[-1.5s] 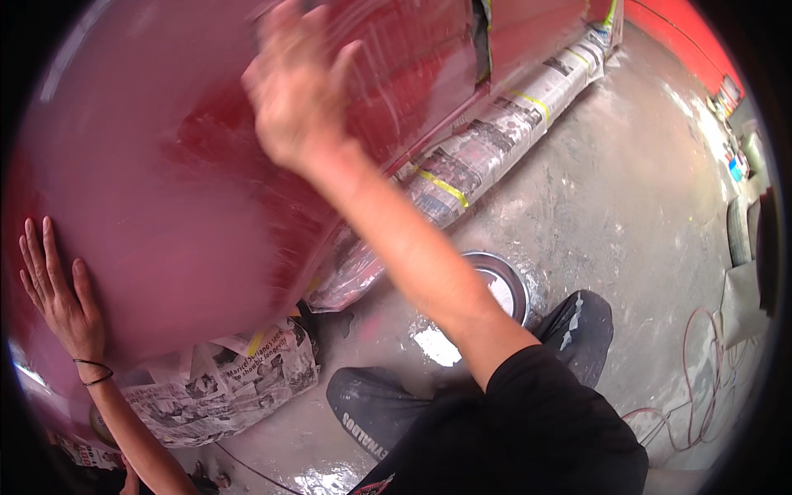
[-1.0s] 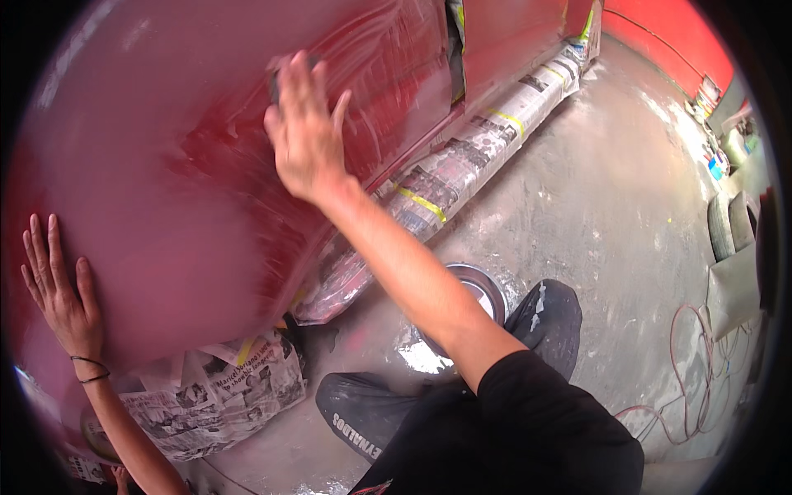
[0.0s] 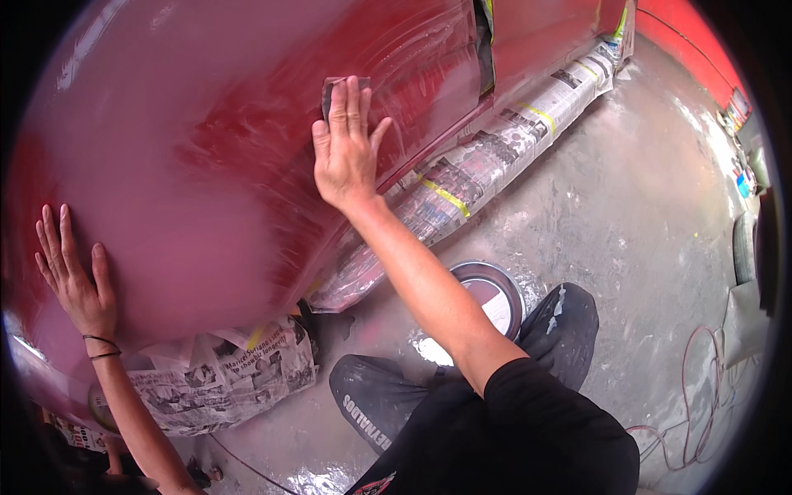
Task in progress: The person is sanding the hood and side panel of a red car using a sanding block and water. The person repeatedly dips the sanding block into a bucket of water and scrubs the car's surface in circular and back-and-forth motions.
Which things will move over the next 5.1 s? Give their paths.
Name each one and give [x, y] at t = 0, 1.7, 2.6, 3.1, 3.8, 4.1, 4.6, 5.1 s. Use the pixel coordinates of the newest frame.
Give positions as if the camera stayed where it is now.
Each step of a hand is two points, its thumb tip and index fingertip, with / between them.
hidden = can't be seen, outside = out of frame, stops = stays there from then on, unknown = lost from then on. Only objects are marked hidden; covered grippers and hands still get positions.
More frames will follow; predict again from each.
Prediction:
dark gray sanding block: [345, 104] [423, 136] [381, 158] [422, 217] [471, 292] [402, 252] [151, 216] [151, 67]
left hand: [86, 243]/[60, 206] [84, 251]/[54, 213] [108, 242]/[74, 210] [403, 302]/[398, 274] [455, 285]/[473, 278] [400, 246]/[409, 226] [152, 234]/[168, 181] [169, 86]/[162, 32]
right hand: [324, 108]/[352, 68] [422, 124]/[442, 117] [384, 173]/[390, 145] [484, 308]/[486, 304] [474, 281]/[475, 283] [470, 266]/[470, 267] [460, 293]/[460, 284] [449, 296]/[445, 283]

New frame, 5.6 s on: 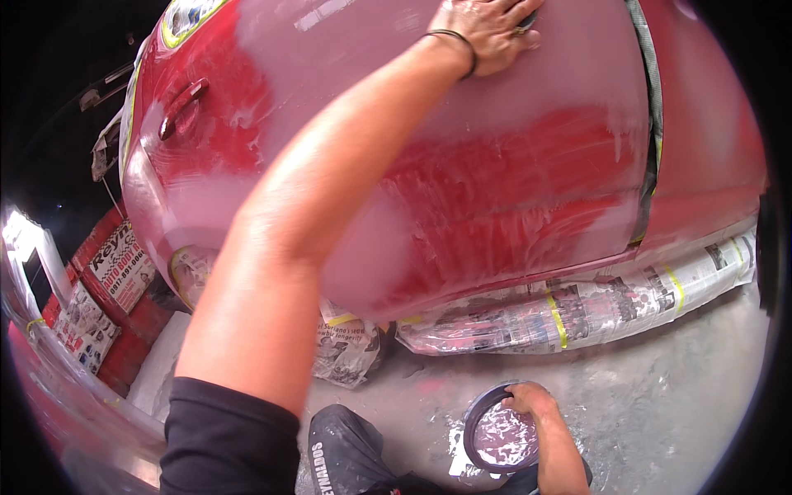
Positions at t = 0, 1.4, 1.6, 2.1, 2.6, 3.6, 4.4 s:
dark gray sanding block: [515, 12] [261, 166] [219, 185] [212, 192] [244, 212] [320, 256] [296, 263]
left hand: [523, 34]/outside [263, 176]/[241, 146] [256, 173]/[226, 157] [239, 181]/[211, 170] [215, 188]/[190, 183] [335, 260]/[308, 233] [312, 285]/[325, 258]
right hand: [503, 403]/[508, 391] [501, 389]/[510, 403] [502, 380]/[512, 397] [510, 428]/[519, 423] [516, 419]/[520, 409] [502, 418]/[503, 408] [500, 419]/[504, 409]

